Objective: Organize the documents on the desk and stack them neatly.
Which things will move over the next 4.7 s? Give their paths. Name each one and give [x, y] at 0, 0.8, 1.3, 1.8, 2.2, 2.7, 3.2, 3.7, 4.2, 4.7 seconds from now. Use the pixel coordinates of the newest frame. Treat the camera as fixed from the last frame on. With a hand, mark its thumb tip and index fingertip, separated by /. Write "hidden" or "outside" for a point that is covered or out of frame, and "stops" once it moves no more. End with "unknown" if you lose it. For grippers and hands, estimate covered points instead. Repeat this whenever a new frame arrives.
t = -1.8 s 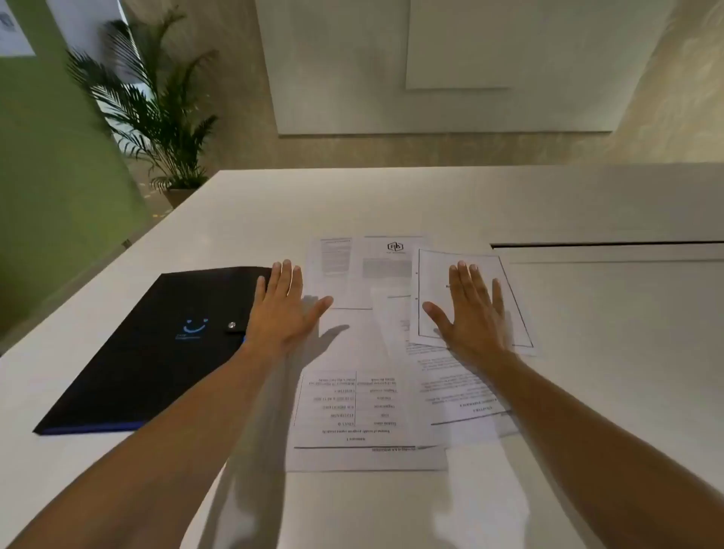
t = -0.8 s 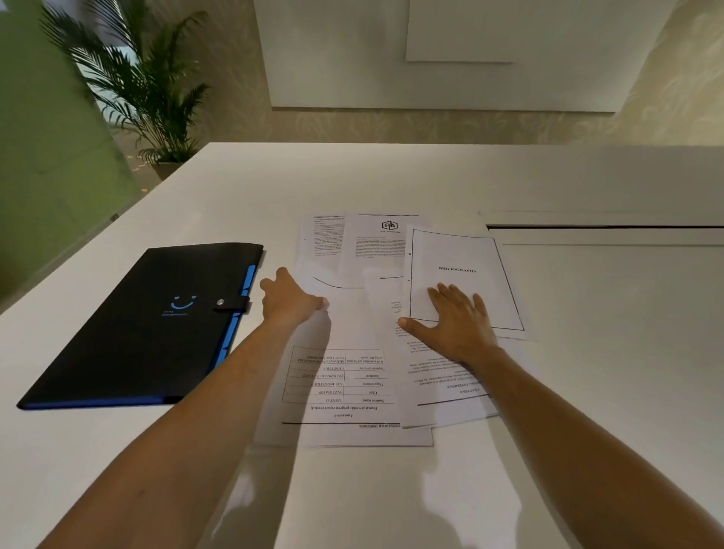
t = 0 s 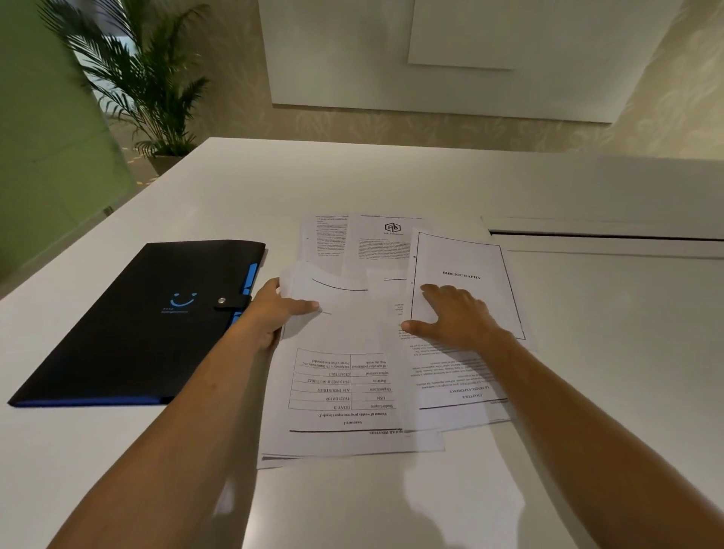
stack of white printed documents: [394, 328] [389, 335] [393, 337] [389, 334] [390, 332] [395, 309] [431, 162] [400, 232] [409, 228] [454, 274]
left hand: [320, 304]/[296, 285] [313, 302]/[272, 272] [328, 285]/[309, 291] [358, 296]/[324, 292] [352, 282]/[348, 285] [360, 289]/[353, 272] [356, 185]/[341, 154] [362, 207]/[343, 183] [369, 206]/[374, 207] [347, 254]/[304, 256]
right hand: [402, 324]/[425, 294] [394, 326]/[411, 291] [414, 321]/[443, 304] [398, 323]/[424, 304] [410, 328]/[423, 314] [434, 307]/[459, 289] [468, 200]/[482, 172] [451, 246]/[470, 206] [450, 251]/[457, 229] [491, 294]/[493, 276]

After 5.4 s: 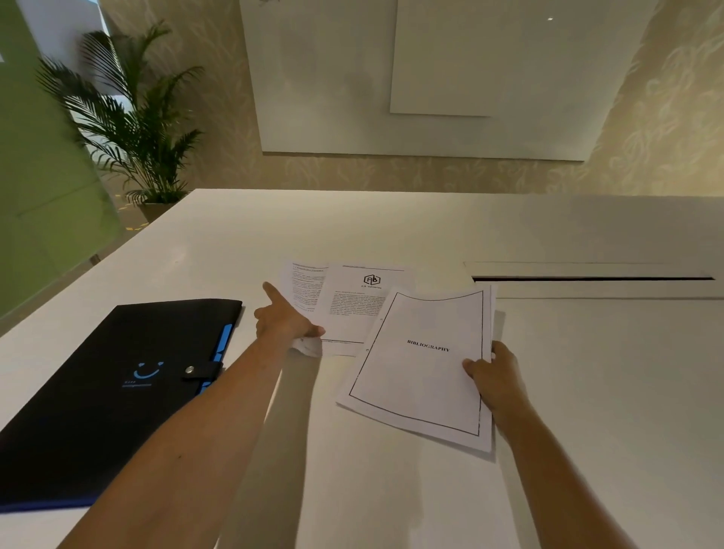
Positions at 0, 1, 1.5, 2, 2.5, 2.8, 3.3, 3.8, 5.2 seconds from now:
stack of white printed documents: [427, 357] [395, 348] [374, 342] [383, 338] [384, 277] [385, 288] [385, 292] [382, 287] [386, 282]
left hand: [326, 333]/[263, 286] [325, 344]/[329, 325] [335, 359]/[334, 338] [323, 366]/[324, 340] [328, 286]/[331, 252] [352, 269]/[344, 246] [334, 261]/[323, 249] [327, 265]/[301, 237] [320, 273]/[320, 253]
right hand: [468, 365]/[471, 356] [445, 358]/[446, 349] [422, 340]/[427, 337] [425, 336]/[431, 320] [437, 263]/[470, 234] [423, 290]/[438, 262] [434, 305]/[451, 274] [433, 296]/[473, 247] [438, 298]/[441, 281]

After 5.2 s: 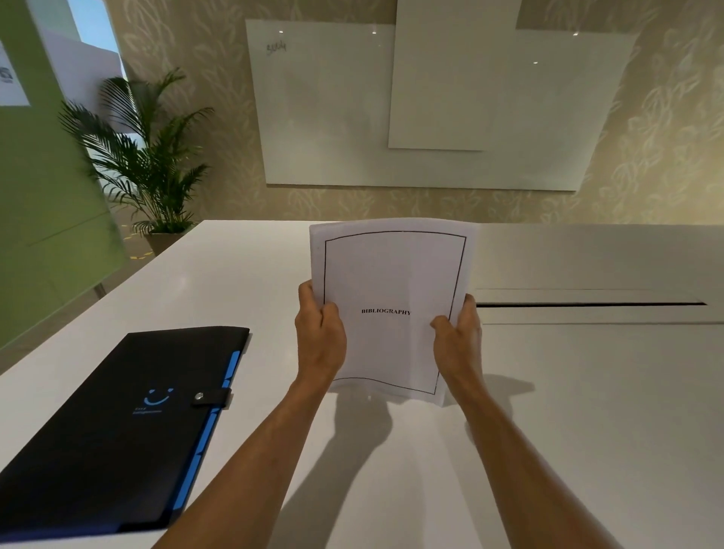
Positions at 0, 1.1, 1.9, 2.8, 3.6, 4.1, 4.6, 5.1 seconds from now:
stack of white printed documents: [389, 309] [387, 316] [384, 311] [383, 309] [386, 295] [395, 325] [382, 303] [378, 330]
left hand: [328, 301]/[327, 282] [324, 316]/[328, 303] [323, 315]/[328, 302] [334, 321]/[332, 308] [358, 333]/[349, 315] [312, 318]/[285, 304] [312, 289]/[302, 272] [311, 328]/[302, 312]
right hand: [439, 324]/[441, 308] [438, 342]/[437, 328] [432, 334]/[431, 315] [433, 351]/[427, 331] [428, 353]/[436, 336] [459, 344]/[461, 328] [450, 315]/[453, 296] [446, 344]/[449, 323]

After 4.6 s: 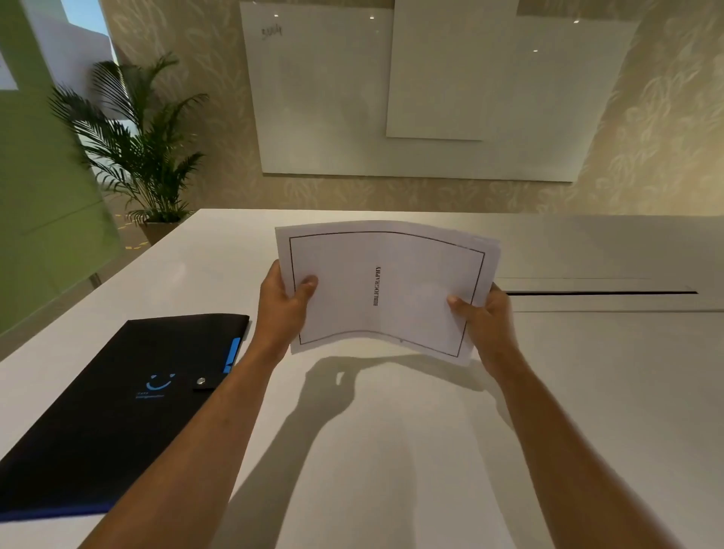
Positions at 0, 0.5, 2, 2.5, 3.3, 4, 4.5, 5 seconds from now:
stack of white printed documents: [382, 289] [378, 315] [378, 276] [367, 276] [376, 298] [377, 357] [373, 373] [370, 378]
left hand: [313, 275]/[302, 259] [311, 314]/[302, 298] [349, 282]/[335, 271] [326, 266]/[320, 253] [331, 299]/[328, 287] [334, 343]/[323, 337] [336, 366]/[325, 343] [328, 367]/[328, 371]
right hand: [449, 301]/[452, 282] [445, 329]/[448, 309] [419, 331]/[427, 321] [422, 331]/[463, 320] [423, 323]/[424, 304] [426, 360]/[421, 347] [420, 379]/[420, 373] [420, 380]/[430, 377]

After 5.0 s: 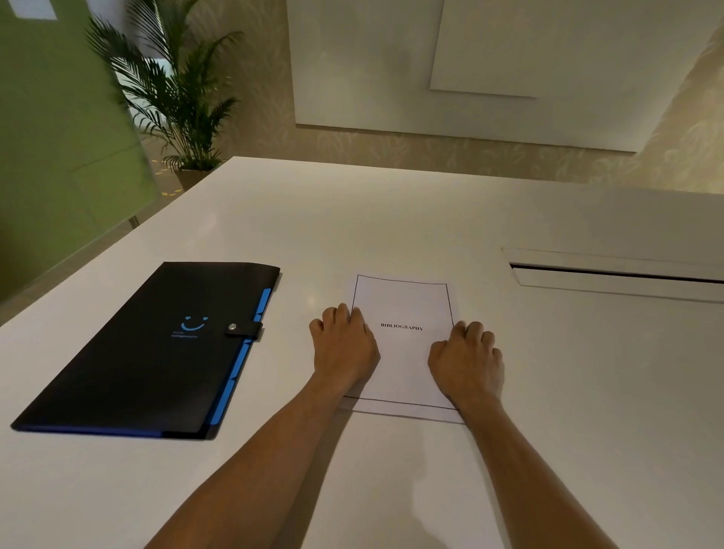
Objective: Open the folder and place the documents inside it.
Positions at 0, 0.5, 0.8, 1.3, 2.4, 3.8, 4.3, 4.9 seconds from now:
black and blue smiley folder: [164, 341] [164, 341] [164, 341] [164, 341] [166, 345] [228, 318] [240, 322] [243, 323]
left hand: [357, 326]/[357, 330] [320, 309]/[318, 295] [234, 324]/[240, 309] [213, 345]/[224, 341] [248, 333]/[245, 317] [268, 285]/[261, 255] [302, 315]/[292, 280] [312, 328]/[308, 287]
right hand: [451, 348]/[461, 347] [391, 314]/[403, 310] [267, 328]/[274, 320] [225, 334]/[244, 332] [267, 322]/[276, 312] [345, 277]/[361, 273] [440, 318]/[461, 324] [429, 313]/[447, 330]

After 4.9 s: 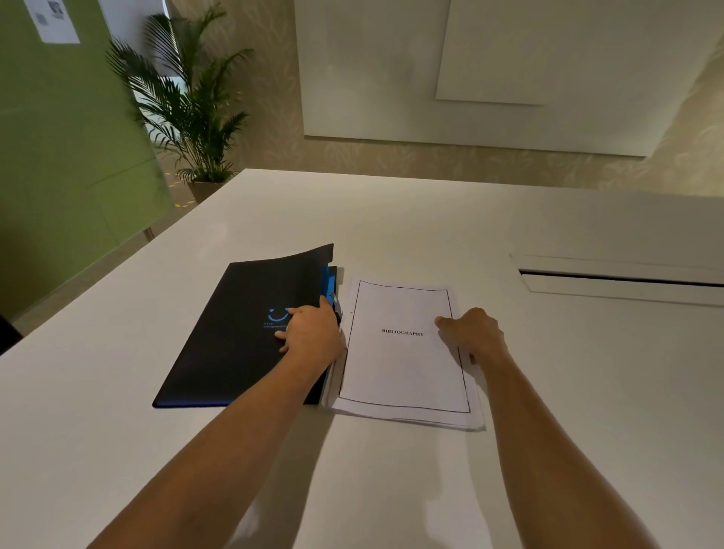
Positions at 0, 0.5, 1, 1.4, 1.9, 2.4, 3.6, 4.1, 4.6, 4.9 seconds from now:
stack of white printed documents: [405, 344] [404, 343] [401, 343] [403, 342] [404, 341] [402, 341] [434, 271] [399, 299] [392, 326] [392, 374]
black and blue smiley folder: [258, 329] [256, 330] [257, 329] [257, 329] [256, 329] [256, 329] [273, 328] [294, 326] [311, 332] [337, 340]
left hand: [324, 334]/[320, 294] [326, 335]/[320, 294] [326, 335]/[319, 295] [326, 335]/[320, 294] [326, 336]/[320, 295] [326, 335]/[320, 295] [330, 310]/[320, 270] [346, 300]/[337, 268] [371, 306]/[363, 275] [391, 307]/[384, 272]
right hand: [439, 319]/[457, 336] [439, 328]/[454, 326] [435, 328]/[455, 314] [428, 318]/[451, 310] [440, 310]/[442, 317] [425, 308]/[436, 310] [476, 285]/[483, 264] [435, 297]/[440, 270] [403, 303]/[405, 286] [367, 317]/[380, 307]

